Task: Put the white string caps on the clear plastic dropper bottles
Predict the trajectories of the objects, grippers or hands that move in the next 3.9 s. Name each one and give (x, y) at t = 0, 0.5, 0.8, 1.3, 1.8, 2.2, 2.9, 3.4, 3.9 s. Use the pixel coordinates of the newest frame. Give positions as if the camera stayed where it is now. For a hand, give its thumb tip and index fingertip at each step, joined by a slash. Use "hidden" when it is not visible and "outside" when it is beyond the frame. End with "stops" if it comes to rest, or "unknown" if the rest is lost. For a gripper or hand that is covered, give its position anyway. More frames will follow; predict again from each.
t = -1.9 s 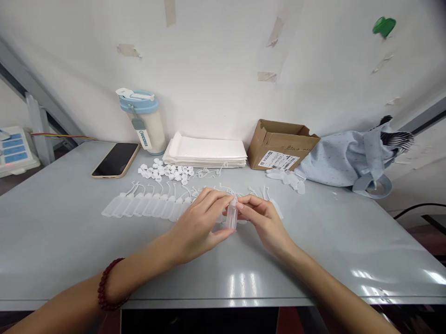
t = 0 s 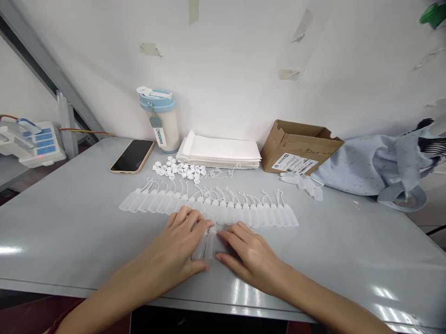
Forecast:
clear plastic dropper bottle: hidden hidden hidden hidden hidden hidden (327, 188) (321, 192) (325, 173)
white string cap: hidden hidden hidden hidden hidden (205, 172) (209, 169) (216, 171) (223, 175)
left hand: (203, 258)/(213, 231) (203, 265)/(213, 230) (200, 261)/(209, 232) (209, 264)/(210, 230) (200, 176)/(199, 178) (200, 174)/(199, 182) (208, 170)/(206, 174) (213, 177)/(214, 181) (221, 172)/(218, 178)
right hand: (219, 256)/(218, 240) (217, 260)/(217, 240) (216, 260)/(218, 240) (220, 257)/(221, 241) (277, 192)/(278, 203) (309, 182)/(306, 179) (325, 186)/(321, 182) (317, 191)/(320, 190) (322, 176)/(324, 172)

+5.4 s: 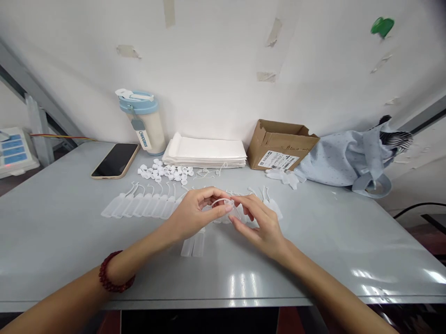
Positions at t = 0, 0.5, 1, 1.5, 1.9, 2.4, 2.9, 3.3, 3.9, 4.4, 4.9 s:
clear plastic dropper bottle: (237, 210) (234, 211) (235, 209) (227, 223) (212, 243) (207, 243) stops
white string cap: (228, 203) (228, 205) (233, 195) (231, 208) (214, 228) stops
left hand: (231, 206)/(233, 203) (231, 210)/(233, 210) (225, 210)/(228, 199) (228, 235)/(230, 213) (211, 254)/(214, 233) (206, 254)/(206, 238) (207, 254)/(207, 237) (209, 246)/(206, 227) (199, 186)/(198, 190) (193, 178)/(192, 185) (194, 175)/(197, 177)
right hand: (235, 215)/(228, 200) (232, 217)/(226, 202) (234, 208)/(235, 201) (225, 219)/(229, 215) (216, 240)/(212, 243) (215, 247)/(213, 250) (215, 247)/(210, 244) (215, 244)/(210, 240) (220, 237)/(215, 232) (289, 173)/(287, 170) (290, 180)/(283, 171)

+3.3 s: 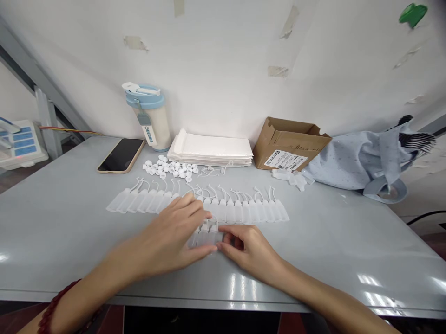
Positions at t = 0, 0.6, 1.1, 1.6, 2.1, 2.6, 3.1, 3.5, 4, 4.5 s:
clear plastic dropper bottle: hidden hidden hidden (298, 180) (298, 181) (303, 181) (305, 183) (300, 185) (281, 184) (244, 201)
white string cap: hidden hidden hidden hidden (204, 170) (208, 169) (210, 169) (213, 173) (218, 176) (228, 193)
left hand: (214, 246)/(210, 226) (204, 184)/(203, 188) (197, 176)/(197, 183) (199, 173)/(202, 175) (203, 178)/(200, 184) (204, 172)/(205, 177) (208, 170)/(209, 173) (209, 175)/(213, 174) (219, 174)/(213, 186) (229, 188)/(224, 201)
right hand: (219, 244)/(214, 239) (225, 237)/(219, 232) (298, 174)/(294, 171) (297, 181)/(291, 171) (293, 183)/(289, 174) (293, 187)/(296, 173) (309, 191)/(296, 182) (307, 189)/(293, 182) (274, 187)/(271, 177) (245, 210)/(240, 188)

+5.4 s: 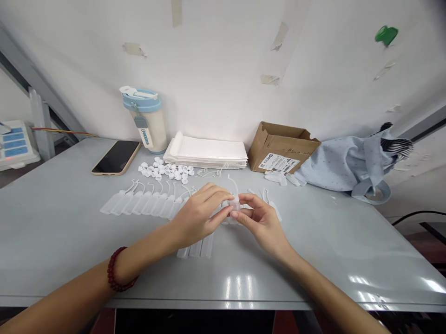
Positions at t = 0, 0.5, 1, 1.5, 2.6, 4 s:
clear plastic dropper bottle: (235, 209) (235, 212) (228, 228) (218, 247) stops
white string cap: (236, 197) (237, 199) (229, 214) (223, 231) hidden (218, 230)
left hand: (230, 207)/(235, 203) (229, 212)/(237, 204) (228, 235)/(230, 221) (220, 256)/(214, 241) (217, 259)/(212, 239) (201, 174)/(195, 182)
right hand: (233, 212)/(235, 200) (233, 212)/(240, 203) (226, 225)/(234, 221) (219, 248)/(225, 241) (219, 244)/(221, 240) (284, 185)/(282, 177)

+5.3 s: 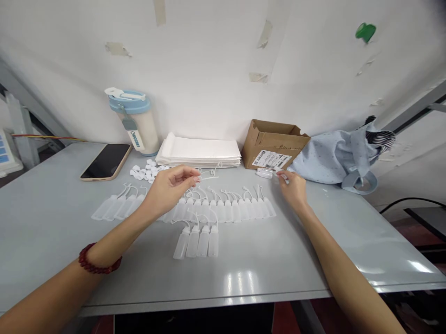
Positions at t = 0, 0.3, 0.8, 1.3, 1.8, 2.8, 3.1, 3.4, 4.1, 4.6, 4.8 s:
clear plastic dropper bottle: (280, 175) (273, 171) (229, 200) (230, 201) (231, 202) (230, 205) (230, 210) (229, 214) (229, 234) (225, 242) (223, 243)
white string cap: (200, 177) (208, 181) (215, 192) (220, 195) (222, 196) (227, 193) (230, 195) (230, 200) (229, 219) (227, 227) (226, 228)
left hand: (200, 178)/(199, 178) (204, 180)/(206, 176) (216, 190)/(217, 185) (221, 197)/(225, 192) (222, 198)/(225, 196) (230, 215)/(230, 194) (234, 224)/(233, 194) (228, 220)/(234, 201) (231, 243)/(231, 224) (227, 253)/(224, 233) (225, 254)/(219, 235)
right hand: (281, 177)/(275, 175) (274, 173)/(276, 172) (232, 206)/(232, 199) (231, 208)/(232, 201) (231, 208)/(233, 200) (233, 208)/(225, 197) (235, 208)/(226, 200) (233, 207)/(223, 201) (231, 224)/(232, 237) (231, 238)/(234, 249) (229, 241)/(231, 246)

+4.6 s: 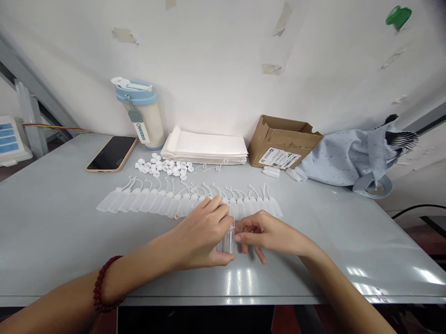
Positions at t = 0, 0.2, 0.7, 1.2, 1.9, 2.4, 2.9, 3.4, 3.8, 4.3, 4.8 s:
clear plastic dropper bottle: hidden hidden hidden hidden hidden (272, 172) (272, 172) (271, 172) (272, 175) (273, 179) (235, 202)
white string cap: hidden hidden hidden hidden hidden hidden hidden (197, 172) (199, 167) (206, 172) (215, 179)
left hand: (231, 252)/(228, 232) (229, 252)/(224, 233) (232, 257)/(222, 236) (232, 259)/(224, 234) (222, 214)/(215, 200) (198, 177)/(200, 175) (198, 175)/(195, 181) (198, 175)/(195, 181) (197, 168)/(201, 170) (205, 174)/(206, 173) (215, 180)/(210, 178)
right hand: (236, 237)/(238, 249) (233, 240)/(235, 245) (231, 240)/(236, 245) (231, 238)/(236, 243) (243, 222)/(247, 230) (287, 174)/(283, 173) (287, 177)/(278, 170) (276, 178)/(269, 174) (273, 178)/(270, 174) (269, 179)/(268, 170) (242, 205)/(235, 192)

